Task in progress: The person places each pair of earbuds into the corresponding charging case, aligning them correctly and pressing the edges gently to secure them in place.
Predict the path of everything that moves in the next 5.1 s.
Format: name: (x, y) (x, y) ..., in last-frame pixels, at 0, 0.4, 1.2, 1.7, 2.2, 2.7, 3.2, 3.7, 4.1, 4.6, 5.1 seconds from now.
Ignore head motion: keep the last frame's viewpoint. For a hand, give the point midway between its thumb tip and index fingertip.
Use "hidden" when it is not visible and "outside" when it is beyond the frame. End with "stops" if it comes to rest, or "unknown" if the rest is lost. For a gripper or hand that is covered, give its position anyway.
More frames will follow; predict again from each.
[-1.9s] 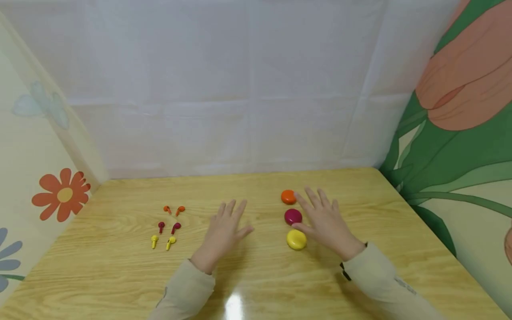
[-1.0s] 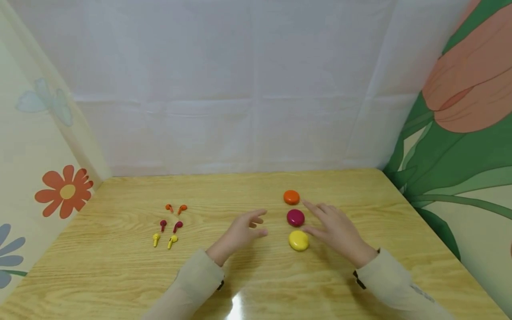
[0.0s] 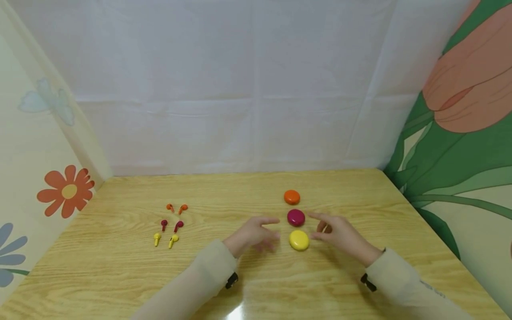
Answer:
yellow round charging case: (299, 240) (299, 240) (299, 240) (299, 240) (298, 241) (295, 237) (293, 231) (289, 222) (284, 216) (280, 209) (278, 203)
left hand: (284, 230) (288, 232) (293, 238) (294, 239) (298, 240) (295, 236) (291, 230) (287, 221) (282, 215) (278, 208) (275, 203)
right hand: (314, 227) (316, 229) (312, 237) (309, 239) (306, 244) (301, 240) (300, 233) (294, 222) (292, 215) (288, 208) (284, 207)

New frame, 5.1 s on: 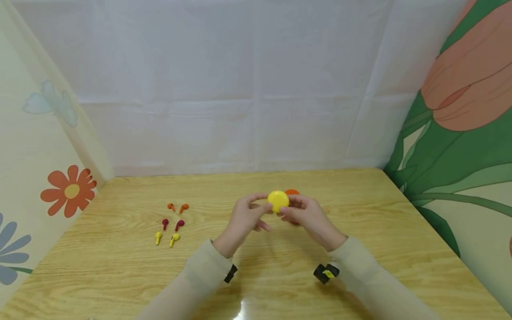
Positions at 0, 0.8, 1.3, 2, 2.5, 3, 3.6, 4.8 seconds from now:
yellow round charging case: (278, 201) (273, 195) (272, 194) (270, 193) (270, 193) (270, 194) stops
left hand: (275, 201) (271, 192) stops
right hand: (284, 205) (278, 198) (277, 196) (275, 195) (275, 195) (273, 196) (271, 198) (270, 200)

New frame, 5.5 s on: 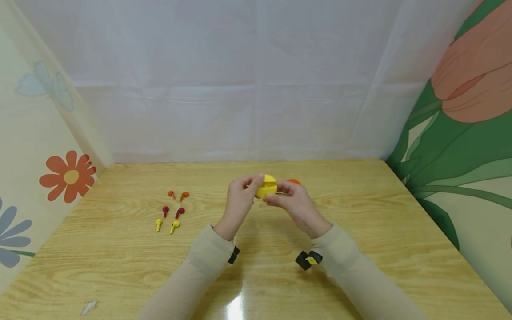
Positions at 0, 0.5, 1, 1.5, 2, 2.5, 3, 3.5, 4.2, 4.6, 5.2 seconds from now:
left hand: (268, 178) (265, 181) (261, 183) (240, 184) (219, 187) (198, 193) (184, 204) (177, 219) (174, 229) (175, 232) (177, 233)

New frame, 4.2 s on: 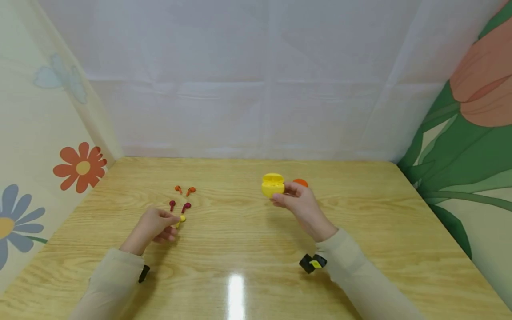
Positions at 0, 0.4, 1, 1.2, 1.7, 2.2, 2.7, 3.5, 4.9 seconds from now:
yellow round charging case: (273, 186) (272, 185) (272, 185) (273, 185) (272, 186) (271, 187) (271, 187) (268, 189) (262, 191)
yellow earbud: (182, 220) (182, 220) (182, 219) (183, 218) (183, 212) (189, 207) (196, 201) (210, 196) (229, 191)
left hand: (180, 223) (181, 227) (182, 228) (182, 229) (183, 221) (190, 214) (199, 207) (214, 202) (234, 199)
right hand: (278, 192) (278, 192) (277, 191) (278, 192) (276, 192) (276, 192) (276, 193) (272, 195) (267, 197)

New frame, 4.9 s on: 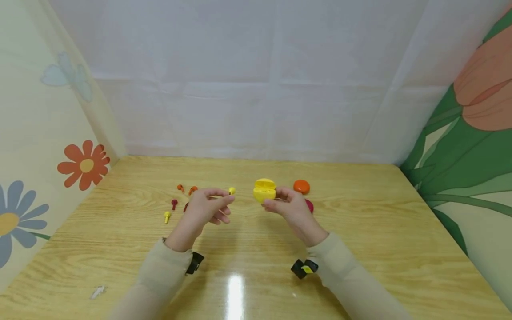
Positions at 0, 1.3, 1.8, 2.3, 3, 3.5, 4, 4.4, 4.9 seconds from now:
yellow earbud: (231, 191) (265, 185) (266, 186) (268, 187) stops
left hand: (236, 198) (269, 189) (272, 191) (271, 191) (253, 195) (228, 197) (208, 200) (194, 203) (183, 206)

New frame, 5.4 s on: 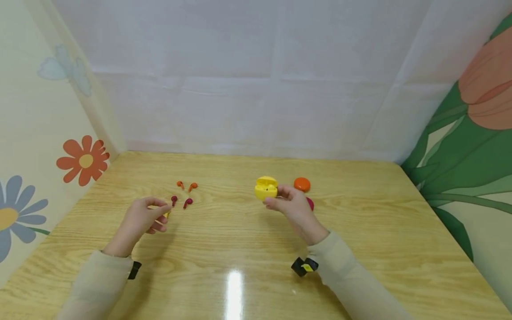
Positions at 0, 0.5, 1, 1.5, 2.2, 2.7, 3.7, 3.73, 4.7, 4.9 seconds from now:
yellow earbud: (167, 214) (167, 214) (167, 214) (167, 211) (167, 210) (166, 205) (188, 201) (188, 202) (211, 197) (215, 196)
left hand: (171, 207) (167, 213) (166, 217) (169, 218) (170, 218) (171, 211) (194, 209) (194, 209) (218, 204) (222, 203)

